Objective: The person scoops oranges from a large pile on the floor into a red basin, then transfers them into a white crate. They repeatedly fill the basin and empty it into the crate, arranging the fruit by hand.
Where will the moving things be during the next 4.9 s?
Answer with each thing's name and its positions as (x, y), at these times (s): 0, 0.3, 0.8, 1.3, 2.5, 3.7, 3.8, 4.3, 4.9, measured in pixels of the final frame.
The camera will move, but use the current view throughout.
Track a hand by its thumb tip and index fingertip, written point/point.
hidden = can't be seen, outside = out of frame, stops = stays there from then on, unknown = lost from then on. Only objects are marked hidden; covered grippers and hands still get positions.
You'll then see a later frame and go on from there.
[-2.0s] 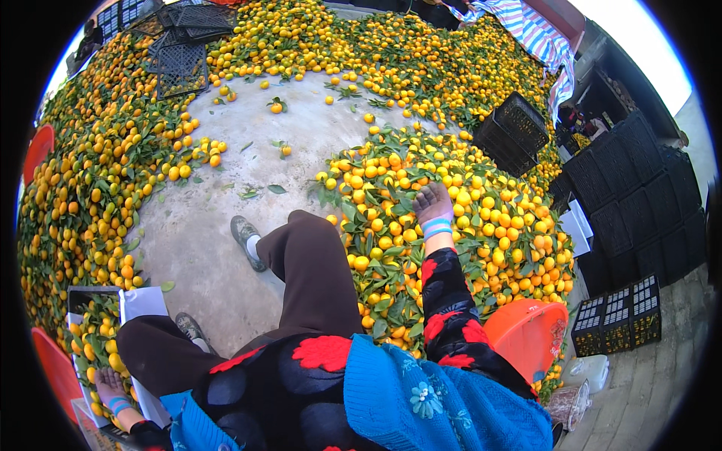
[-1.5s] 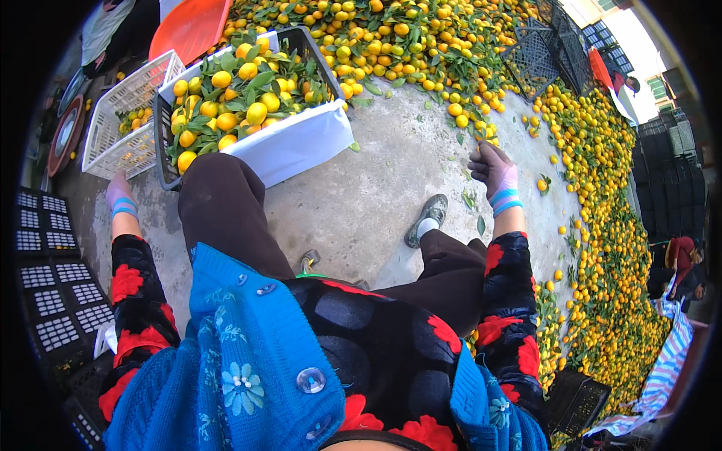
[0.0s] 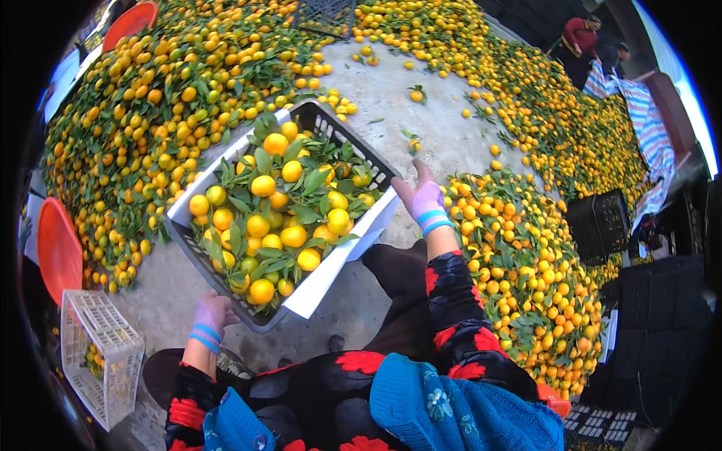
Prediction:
black crate of oranges with white paper liner: (282, 212) (306, 193) (300, 187) (305, 195) (338, 232) (388, 230) (387, 228) (394, 236) (394, 236)
left hand: (227, 304)/(228, 296) (271, 301)/(274, 290) (214, 241)/(210, 230) (186, 217)/(186, 218) (270, 188)/(282, 202) (353, 191)/(344, 186) (353, 193)/(347, 187) (359, 194)/(355, 193) (385, 215)/(392, 194)
right hand: (397, 182)/(417, 160) (300, 290)/(302, 265) (304, 306)/(305, 299) (313, 302)/(313, 296) (396, 299)/(406, 298) (393, 196)/(400, 189) (394, 222)/(402, 215) (385, 233)/(403, 209) (423, 239)/(437, 221)

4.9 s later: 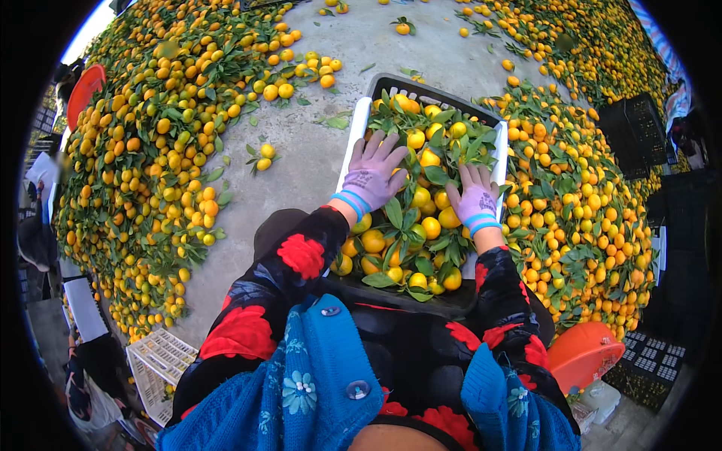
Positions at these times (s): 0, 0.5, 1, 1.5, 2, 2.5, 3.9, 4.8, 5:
leafy bunch of oranges: hidden hidden hidden hidden hidden hidden hidden (567, 280) (568, 260)
left hand: (401, 176)/(402, 151) (418, 168)/(407, 124) (417, 166)/(408, 126) (417, 220)/(424, 183) (390, 265)/(408, 229) (371, 264)/(384, 230) (341, 266)/(365, 231) (363, 267)/(383, 234) (367, 265)/(381, 234)
right hand: (450, 189)/(462, 165) (458, 154)/(465, 126) (437, 185)/(445, 157) (430, 213)/(435, 184) (433, 262)/(443, 237) (562, 316)/(573, 314) (497, 271)/(508, 281) (562, 285)/(561, 278) (566, 269)/(573, 247)

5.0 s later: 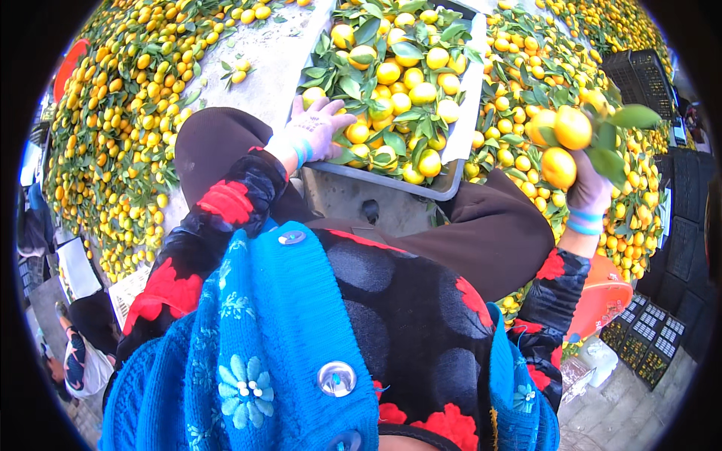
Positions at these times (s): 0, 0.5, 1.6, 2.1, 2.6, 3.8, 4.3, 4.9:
leafy bunch of oranges: (566, 141) (400, 128) hidden hidden hidden hidden hidden hidden
leafy bunch of oranges: hidden hidden hidden hidden (481, 211) (344, 103) hidden hidden
left hand: (334, 152)/(349, 119) (369, 146)/(380, 102) (388, 158)/(404, 123) (389, 163)/(404, 128) (388, 161)/(410, 129) (293, 83)/(280, 61) (344, 137)/(333, 93) (356, 153)/(356, 117)
right hand: (564, 149)/(571, 128) (517, 123)/(523, 102) (474, 232)/(502, 231) (458, 228)/(484, 223) (468, 210)/(478, 214) (360, 146)/(355, 127) (341, 116)/(338, 82) (349, 106)/(349, 77)

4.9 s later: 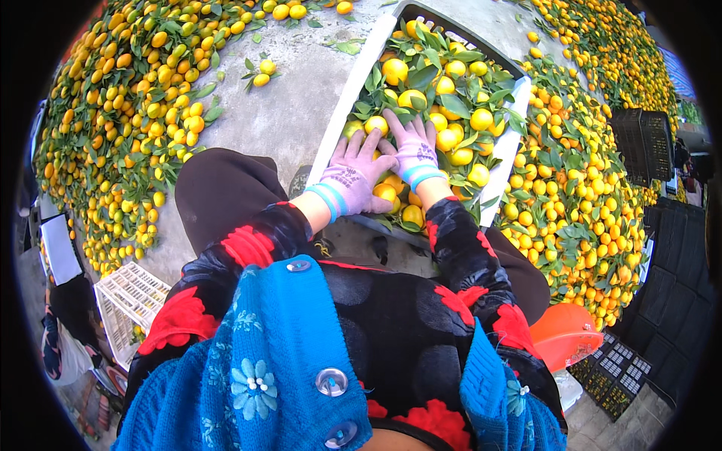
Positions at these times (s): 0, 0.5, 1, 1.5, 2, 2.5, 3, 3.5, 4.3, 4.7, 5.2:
leafy bunch of yellow-green oranges: hidden hidden hidden hidden hidden (498, 198) (568, 178) (392, 88) hidden hidden hidden
left hand: (388, 201)/(392, 163) (388, 203)/(399, 162) (370, 209)/(386, 162) (353, 194)/(366, 154) (347, 202)/(357, 166) (345, 211)/(358, 173) (371, 217)/(378, 180) (374, 125)/(376, 89) (443, 129)/(452, 94) (416, 128)/(432, 101) (408, 127)/(424, 101)
right hand: (382, 144)/(387, 114) (369, 130)/(375, 115) (413, 150)/(409, 122) (515, 303)/(516, 307) (488, 217)/(515, 215) (485, 218)/(492, 202) (571, 189)/(577, 156) (420, 110)/(409, 76) (520, 108)/(523, 90) (561, 267)/(563, 271) (573, 221)/(587, 243)

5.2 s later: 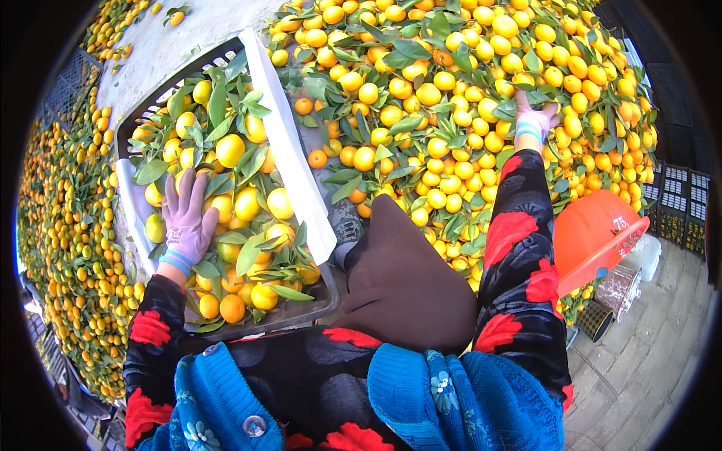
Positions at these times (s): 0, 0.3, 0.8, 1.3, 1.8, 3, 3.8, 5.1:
sprig of oranges with long leaves: (521, 99) (518, 92) (461, 65) (186, 115) (159, 139) (191, 143) (133, 168) (125, 215)
single orange: hidden hidden hidden hidden hidden hidden (201, 38) (229, 69)
left hand: (213, 210)/(201, 175) (214, 210)/(202, 175) (227, 207)/(216, 172) (156, 224)/(143, 201) (124, 183)/(120, 167) (193, 181)/(178, 150) (104, 180)/(123, 156) (95, 213)/(119, 186)
right hand: (515, 92)/(556, 103) (526, 81)/(542, 85) (490, 31)/(490, 23) (208, 80)/(204, 79) (152, 84)/(147, 92) (183, 132)/(210, 116) (201, 50)/(224, 11) (151, 147)/(161, 144)

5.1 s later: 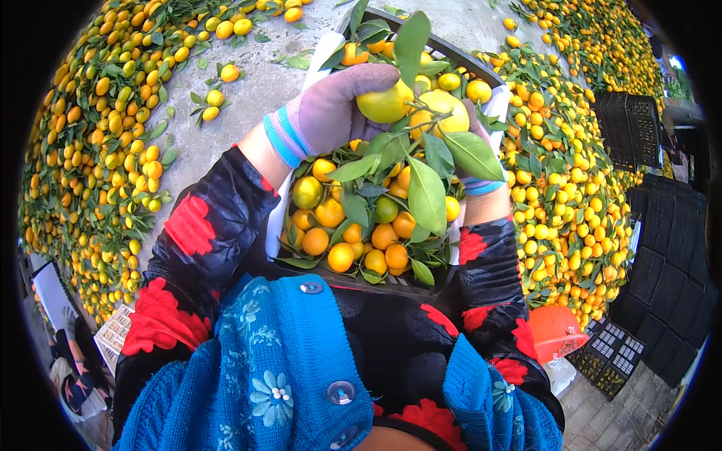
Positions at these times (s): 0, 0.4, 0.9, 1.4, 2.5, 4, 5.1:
sprig of oranges with long leaves: (415, 118) (384, 225) (355, 226) hidden hidden hidden hidden
single yellow orange: hidden (402, 254) (489, 175) (449, 170) (451, 180) stops
left hand: (385, 70)/(415, 86) (397, 224)/(387, 195) (371, 248)/(374, 211) (381, 242)/(386, 214) (388, 262)/(402, 244) (380, 81)/(369, 43) (344, 75)/(334, 41)
right hand: (457, 100)/(423, 87) (404, 231)/(391, 187) (469, 168)/(497, 141) (449, 171)/(455, 154) (427, 273)/(438, 260) (379, 163)/(399, 125) (403, 144)/(422, 114)

